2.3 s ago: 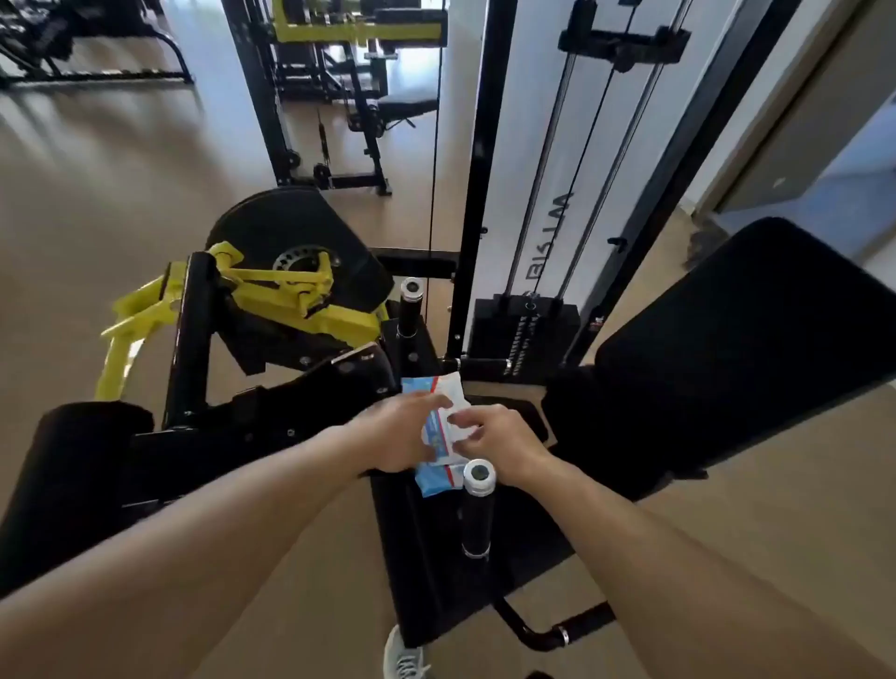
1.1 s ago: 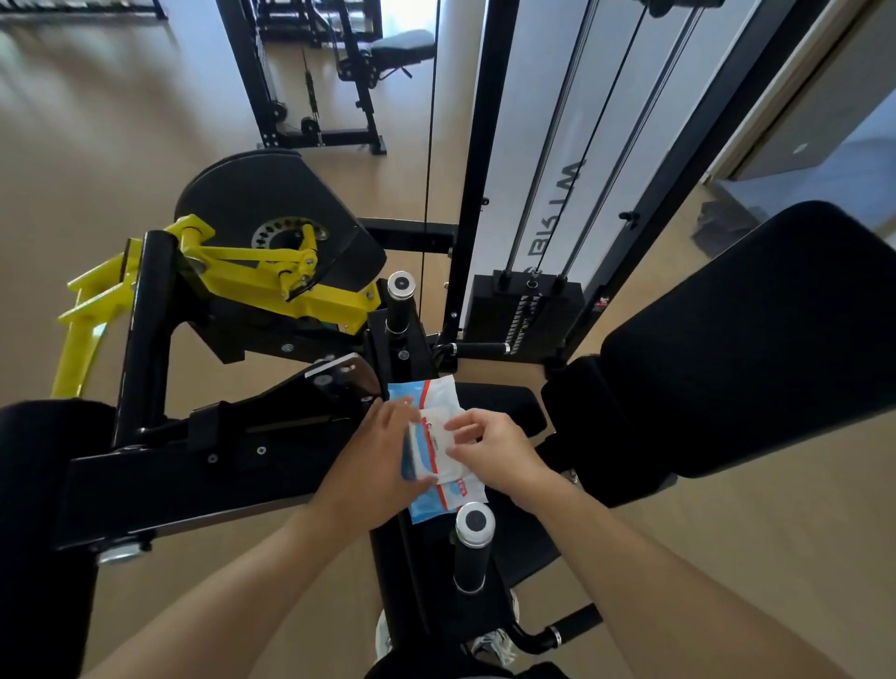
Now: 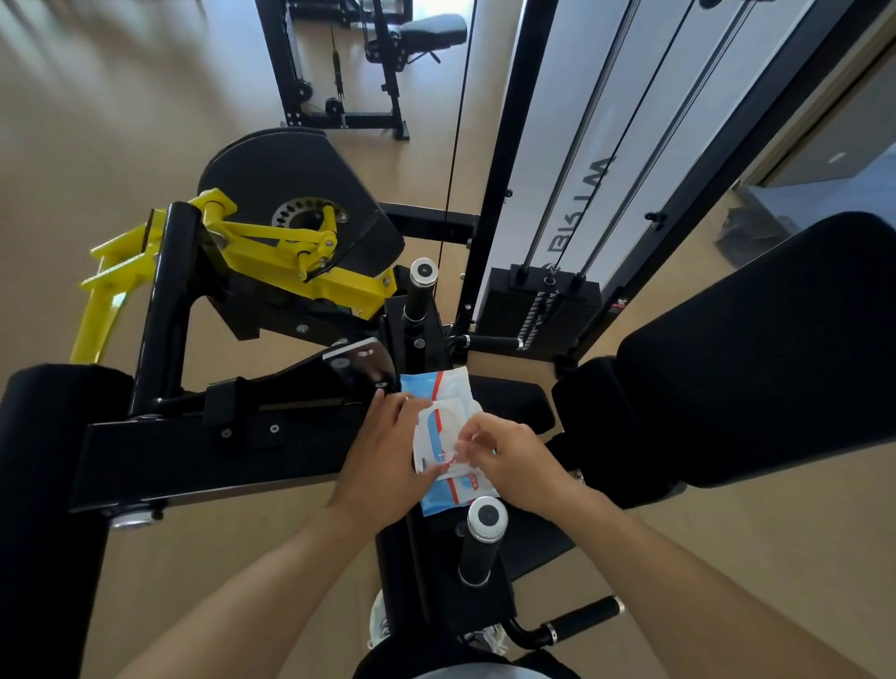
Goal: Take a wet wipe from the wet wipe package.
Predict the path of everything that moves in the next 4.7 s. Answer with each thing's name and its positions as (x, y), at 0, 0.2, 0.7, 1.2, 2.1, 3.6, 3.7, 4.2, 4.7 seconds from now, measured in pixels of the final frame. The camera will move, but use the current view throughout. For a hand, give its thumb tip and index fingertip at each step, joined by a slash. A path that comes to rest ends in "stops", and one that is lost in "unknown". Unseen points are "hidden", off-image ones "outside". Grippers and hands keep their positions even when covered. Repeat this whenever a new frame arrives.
white wet wipe: hidden hidden hidden hidden (472, 357) (520, 513) (522, 509) (655, 457) outside
left hand: (453, 462)/(429, 407) (452, 465)/(428, 407) (451, 467)/(427, 404) (451, 467)/(425, 395) (448, 469)/(421, 383) (460, 463)/(447, 402) (466, 461)/(452, 398) (753, 459)/(782, 430) outside
right hand: (458, 440)/(459, 442) (447, 435)/(445, 433) (443, 437)/(445, 436) (457, 456)/(450, 441) (496, 323)/(485, 327) (459, 435)/(467, 438) (477, 424)/(480, 430) (651, 411)/(642, 382) outside

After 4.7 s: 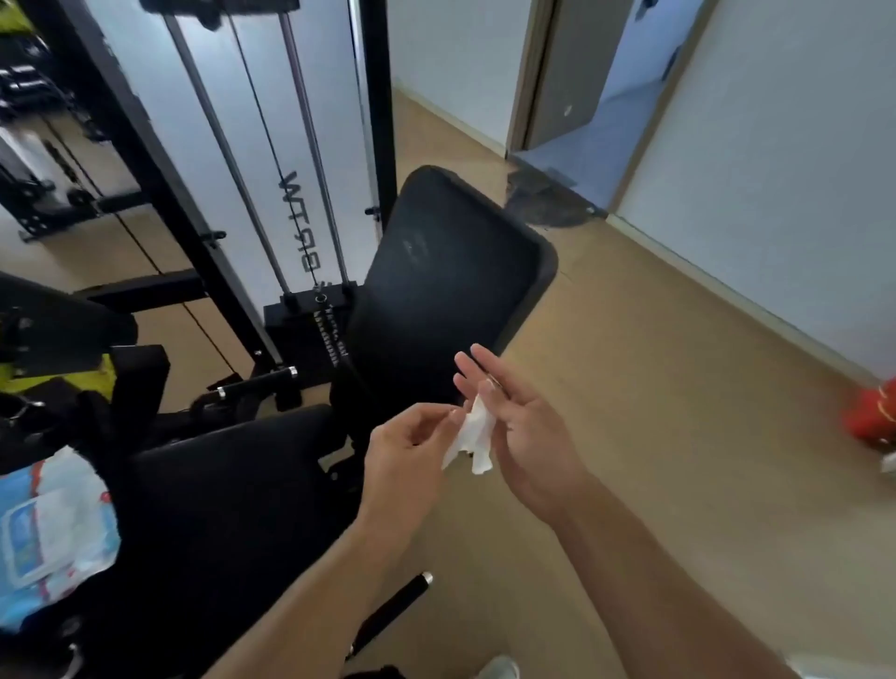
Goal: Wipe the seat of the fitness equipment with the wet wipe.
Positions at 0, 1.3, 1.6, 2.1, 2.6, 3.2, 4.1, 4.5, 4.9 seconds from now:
white wet wipe: (473, 435) (513, 212) (520, 204) (526, 189) (536, 216) (530, 213) (516, 202) (508, 204) (504, 210)
left hand: (459, 410)/(475, 414) (527, 182)/(486, 194) (486, 186)/(497, 186) (500, 166)/(507, 184) (530, 195)/(502, 207) (523, 209)/(520, 207) (485, 214)/(471, 212) (470, 208)/(447, 205) (470, 219)/(453, 218)
right hand: (486, 387)/(470, 356) (517, 177)/(512, 188) (523, 178)/(528, 167) (535, 194)/(542, 185) (542, 161)/(545, 185) (530, 147)/(529, 176) (521, 133)/(525, 153) (523, 146)/(527, 166) (506, 145)/(510, 166)

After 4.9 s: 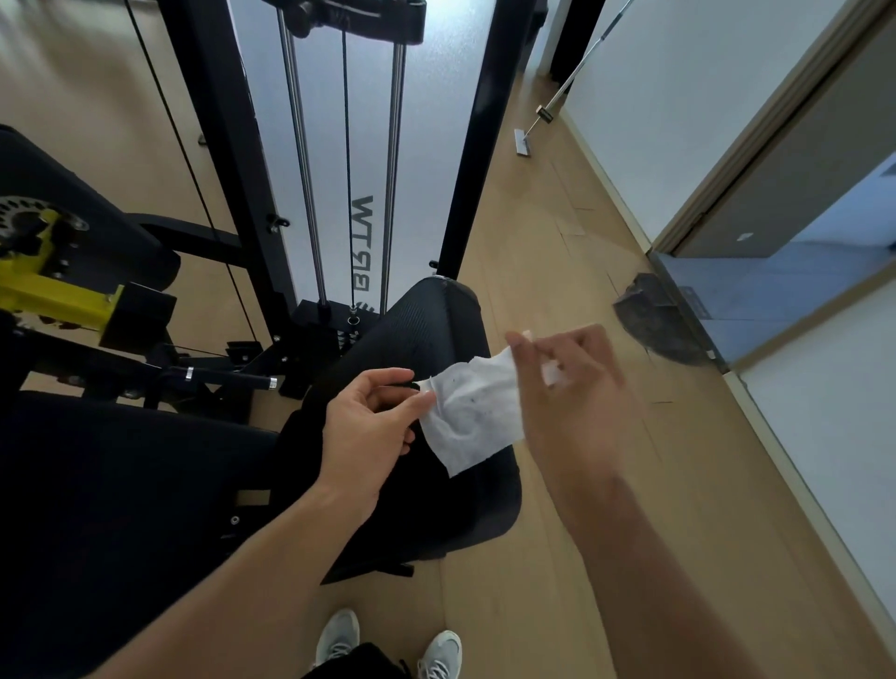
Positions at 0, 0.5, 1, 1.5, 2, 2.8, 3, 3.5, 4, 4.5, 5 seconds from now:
white wet wipe: (477, 407) (431, 483) (426, 485) (419, 445) (475, 417) (455, 371) (448, 408) (484, 382) (475, 412) (459, 414) (452, 422)
left hand: (432, 391)/(415, 376) (426, 421)/(411, 396) (421, 421)/(418, 429) (413, 407)/(392, 341) (401, 374)/(379, 344) (420, 350)/(421, 326) (420, 340)/(428, 325) (497, 380)/(461, 359) (445, 376)/(446, 386) (456, 410)/(439, 378) (446, 420)/(449, 412)
right hand: (516, 332)/(519, 353) (432, 434)/(461, 418) (443, 431)/(451, 427) (445, 434)/(453, 444) (499, 375)/(519, 344) (469, 360)/(458, 319) (460, 406)/(449, 358) (493, 371)/(492, 374) (486, 402)/(480, 402) (481, 397)/(462, 410) (481, 421)/(468, 428)

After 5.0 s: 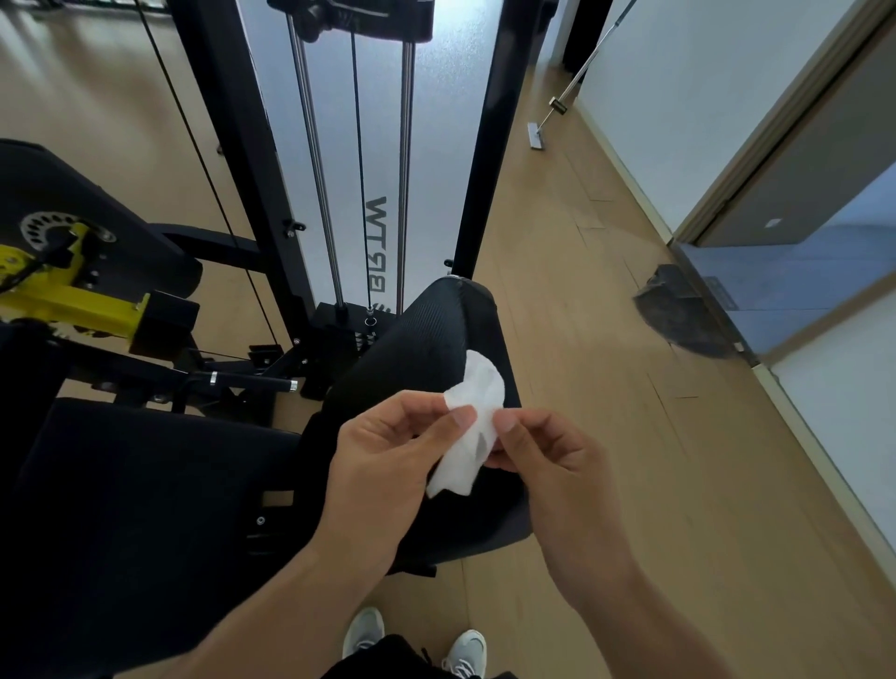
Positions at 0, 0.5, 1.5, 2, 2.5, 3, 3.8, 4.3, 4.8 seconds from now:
white wet wipe: (469, 424) (502, 403) (476, 393) (468, 383) (443, 334) (437, 310) (437, 338) (433, 338) (424, 348)
left hand: (463, 422)/(466, 414) (438, 426)/(440, 429) (468, 342)/(457, 317) (452, 283)/(442, 291) (401, 325)/(402, 318) (350, 384)/(367, 387) (354, 448)/(363, 438) (349, 489)/(370, 485) (337, 503)/(341, 496)
right hand: (499, 422)/(486, 429) (559, 333)/(548, 348) (446, 414)/(492, 332) (459, 383)/(477, 330) (450, 332)/(466, 278) (442, 308)/(456, 264) (428, 352)/(417, 316) (426, 345)/(412, 314) (430, 356)/(423, 328)

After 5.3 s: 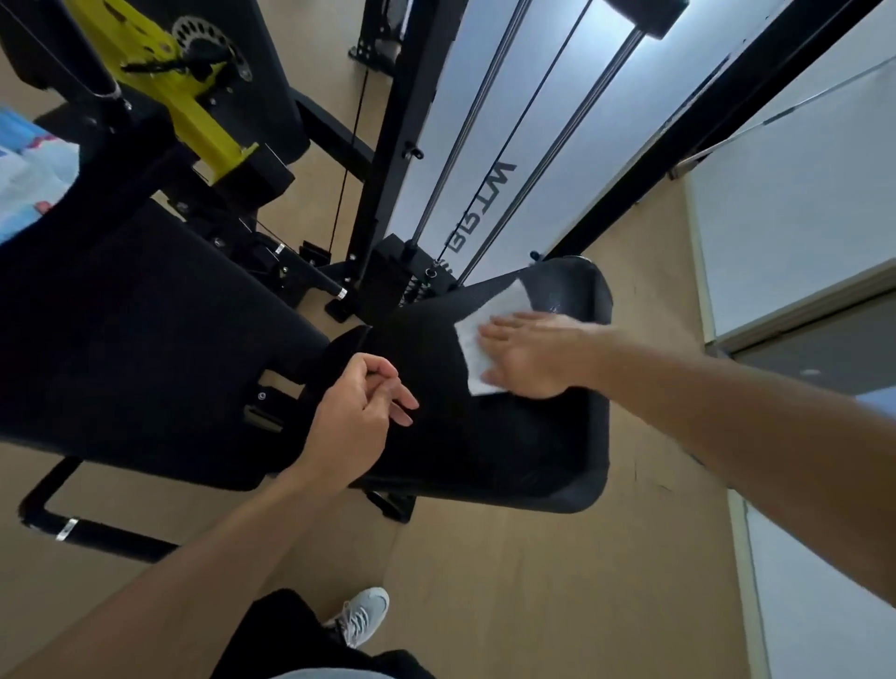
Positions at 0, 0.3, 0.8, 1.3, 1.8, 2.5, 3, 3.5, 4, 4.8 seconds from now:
white wet wipe: (493, 336) (488, 335) (442, 376) (448, 342) (422, 339) (407, 332) (458, 427) (530, 458) (513, 464) (463, 479)
left hand: (390, 381)/(398, 379) (366, 372)/(373, 370) (352, 375)/(356, 376) (378, 384)/(386, 374) (368, 365)/(373, 354) (345, 366)/(350, 360) (413, 400)/(423, 389) (448, 479)/(461, 432) (438, 613)/(429, 575) (428, 562)/(396, 502)
right hand: (483, 367)/(480, 323) (469, 354)/(474, 312) (424, 395)/(439, 347) (429, 356)/(438, 320) (408, 352)/(414, 328) (402, 331)/(408, 304) (448, 480)/(443, 429) (535, 537)/(506, 468) (509, 486)/(501, 430) (452, 480)/(420, 439)

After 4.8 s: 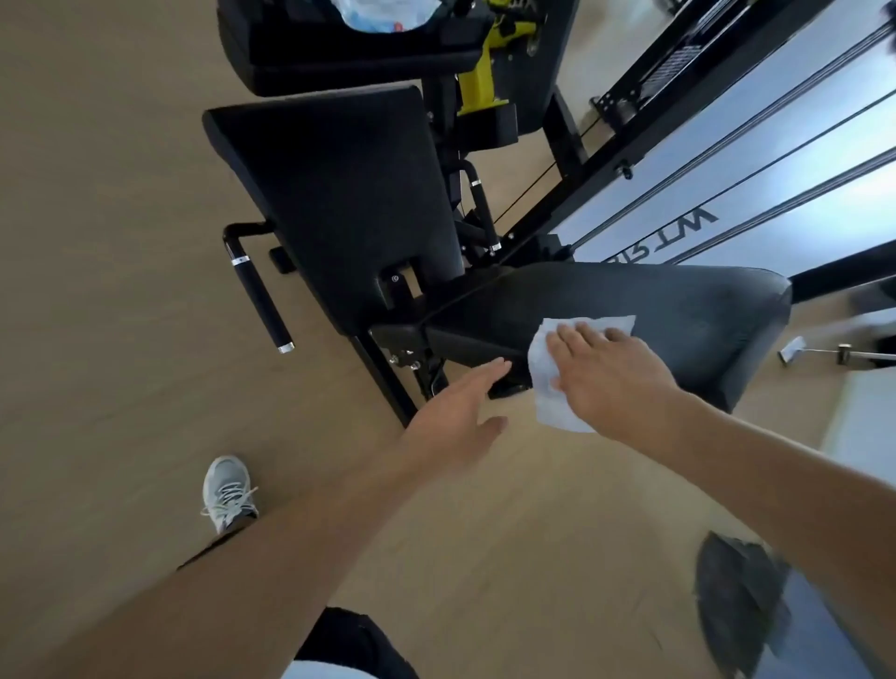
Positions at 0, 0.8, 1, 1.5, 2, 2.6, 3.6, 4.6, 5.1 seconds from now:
white wet wipe: (571, 370) (505, 343) (467, 336) (449, 350) (445, 350) (608, 403) (506, 292) (515, 277) (528, 271)
left hand: (500, 416)/(503, 356) (495, 389)/(487, 321) (471, 371)/(444, 315) (433, 394)/(445, 368) (447, 408)/(452, 371) (544, 435)/(533, 374) (458, 349)/(461, 314) (455, 270)/(467, 264) (469, 270)/(484, 265)
right hand: (564, 361)/(554, 319) (497, 350)/(497, 311) (463, 344)/(450, 307) (467, 350)/(444, 337) (462, 354)/(452, 355) (637, 411)/(586, 391) (518, 302)/(506, 281) (522, 280)/(524, 264) (533, 266)/(540, 260)

